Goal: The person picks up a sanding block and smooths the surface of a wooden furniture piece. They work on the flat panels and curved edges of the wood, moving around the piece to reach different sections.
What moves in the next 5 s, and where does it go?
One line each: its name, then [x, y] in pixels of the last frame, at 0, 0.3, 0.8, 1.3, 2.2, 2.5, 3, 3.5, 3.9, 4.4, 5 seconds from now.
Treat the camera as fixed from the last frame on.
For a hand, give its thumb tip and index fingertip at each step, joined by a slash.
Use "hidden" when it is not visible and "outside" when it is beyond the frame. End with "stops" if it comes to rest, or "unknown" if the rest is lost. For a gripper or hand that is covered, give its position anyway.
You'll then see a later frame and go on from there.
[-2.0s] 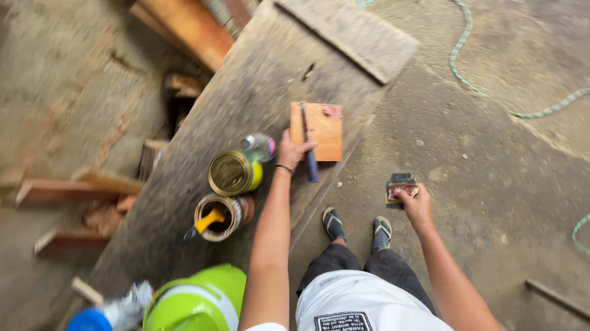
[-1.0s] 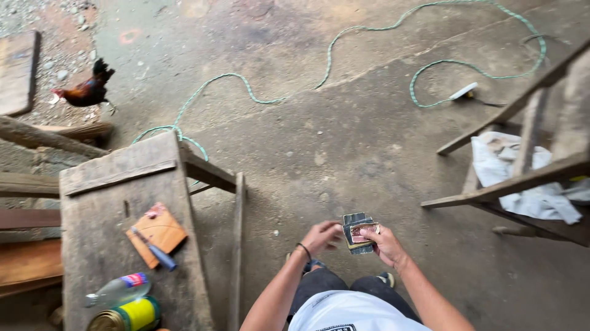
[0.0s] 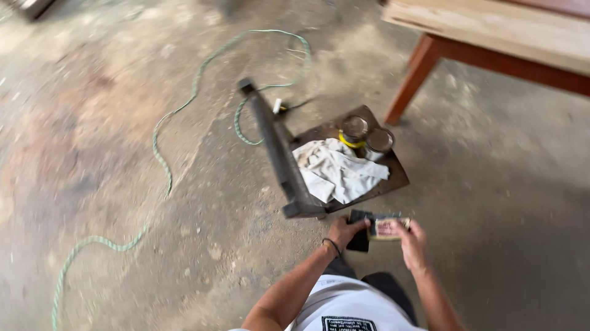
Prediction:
folded black sandpaper sheet with yellow backing: [380, 227] [410, 198] [546, 163] outside outside outside outside outside outside outside outside
small dark rectangular sandpaper piece: [360, 231] [389, 194] [495, 156] outside outside stops
worn red and white sanding block: [391, 227] hidden hidden hidden outside [557, 8] stops
left hand: [369, 222]/[362, 225] [412, 194]/[408, 194] [539, 161]/[538, 154] outside outside outside outside outside outside outside outside
right hand: [395, 223]/[394, 223] [423, 200]/[431, 199] [544, 186]/[554, 164] outside outside outside outside outside outside outside outside

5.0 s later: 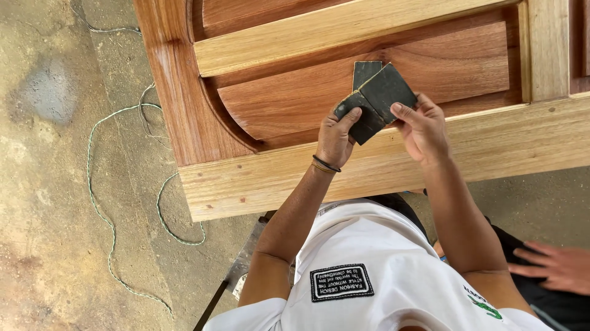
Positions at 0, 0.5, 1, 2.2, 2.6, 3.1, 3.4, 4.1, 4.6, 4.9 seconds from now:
folded black sandpaper sheet with yellow backing: [375, 102] [359, 134] [387, 98] [289, 144] [282, 144] [250, 142] [245, 144] [171, 132] [161, 142] [151, 137]
left hand: [360, 108]/[360, 105] [340, 92]/[347, 111] [397, 83]/[393, 84] [223, 147]/[196, 126] [256, 173]/[234, 140] [199, 137]/[183, 115] [223, 201]/[233, 182] [146, 154]/[152, 149] [133, 147]/[144, 149] [141, 124]/[154, 130]
right hand: [391, 105]/[397, 96] [363, 126]/[364, 125] [390, 117]/[383, 110] [299, 136]/[293, 133] [291, 143]/[293, 136] [257, 147]/[259, 138] [248, 151]/[254, 144] [160, 143]/[159, 126] [151, 154]/[145, 138] [141, 152]/[135, 134]

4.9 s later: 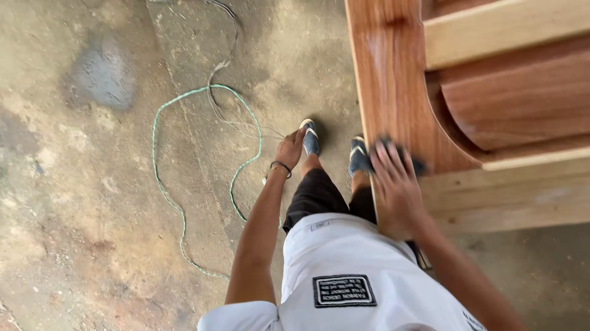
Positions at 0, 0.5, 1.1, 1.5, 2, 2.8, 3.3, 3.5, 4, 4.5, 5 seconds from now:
folded black sandpaper sheet with yellow backing: [395, 158] [361, 8] outside [406, 91] outside [429, 144] [449, 146] [472, 168] [436, 169] [408, 175] [394, 188]
left hand: [305, 128]/[305, 131] [252, 129]/[250, 131] outside outside outside outside outside outside outside outside outside
right hand: [373, 175]/[369, 154] [331, 26]/outside outside [404, 67]/[432, 74] outside [447, 126]/[475, 134] [469, 121]/[478, 139] [494, 146]/[504, 165] [456, 145]/[467, 165] [426, 154]/[435, 172] [406, 172]/[418, 188]

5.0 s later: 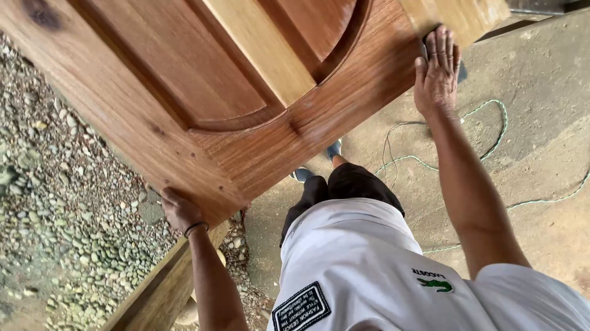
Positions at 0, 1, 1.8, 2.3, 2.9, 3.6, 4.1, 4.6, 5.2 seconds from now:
folded black sandpaper sheet with yellow backing: [442, 59] [367, 74] [365, 73] [261, 147] [215, 150] [232, 157] [329, 106] [263, 151] [342, 84]
left hand: [161, 192]/[173, 190] [155, 192]/[166, 192] [166, 198]/[157, 196] [158, 193]/[170, 195] [153, 201]/[170, 197] [153, 201]/[167, 197] [151, 197]/[165, 195] [155, 191]/[166, 189] [157, 189]/[170, 192]
right hand: [421, 57]/[433, 32] [332, 73]/[337, 61] [343, 84]/[338, 60] [245, 166]/[235, 148] [207, 164]/[188, 150] [228, 171]/[209, 158] [313, 116]/[304, 95] [256, 164]/[237, 148] [315, 94]/[314, 70]

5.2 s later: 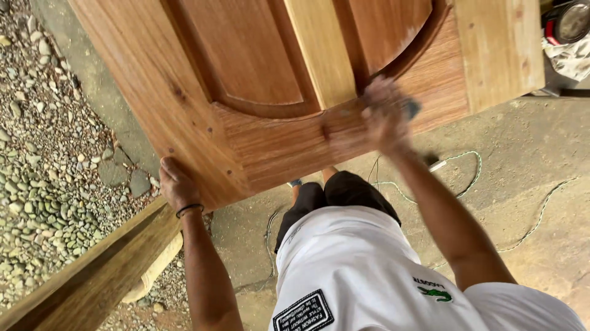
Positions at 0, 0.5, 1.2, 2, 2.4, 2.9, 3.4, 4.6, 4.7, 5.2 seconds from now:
folded black sandpaper sheet with yellow backing: [393, 105] [454, 63] [339, 140] [263, 193] [436, 126] [482, 87] [470, 70] [253, 147] [300, 151] [255, 184]
left hand: [163, 157]/[173, 163] [161, 160]/[167, 159] [161, 167]/[165, 159] [161, 167]/[155, 158] [214, 152]/[186, 141] [371, 142]/[360, 111] [258, 138]/[220, 132] [165, 176]/[140, 164] [165, 173]/[142, 163] [152, 184]/[141, 169]
right hand: [363, 107]/[369, 83] [460, 48]/[444, 34] [317, 158]/[311, 139] [253, 209]/[237, 196] [412, 130]/[422, 109] [457, 83]/[471, 59] [447, 66]/[457, 48] [243, 164]/[227, 147] [291, 170]/[277, 152] [254, 205]/[235, 193]

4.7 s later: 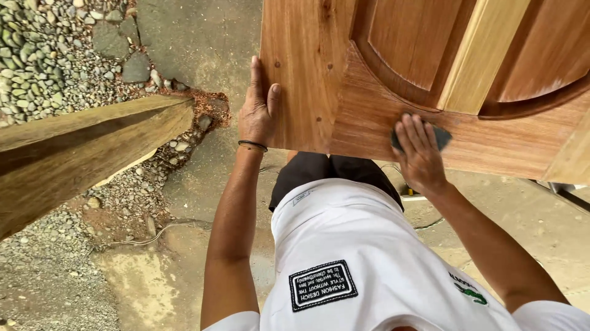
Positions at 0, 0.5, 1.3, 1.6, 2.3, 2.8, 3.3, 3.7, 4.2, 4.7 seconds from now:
folded black sandpaper sheet with yellow backing: [421, 137] [361, 146] [341, 132] [344, 80] [320, 102] [301, 120] [289, 72] [272, 98] [271, 145] [271, 104]
left hand: [275, 86]/[253, 60] [257, 90]/[250, 66] [258, 89]/[250, 64] [257, 87]/[251, 62] [256, 88]/[263, 76] [244, 93]/[259, 79] [249, 101]/[270, 112] [242, 97]/[269, 92] stops
right hand: [392, 149]/[399, 126] [343, 164]/[333, 144] [320, 143]/[316, 121] [323, 86]/[320, 59] [295, 113]/[290, 86] [285, 134]/[274, 111] [285, 85]/[260, 52] [255, 117]/[242, 93] [254, 160]/[241, 138] [250, 121]/[240, 95]

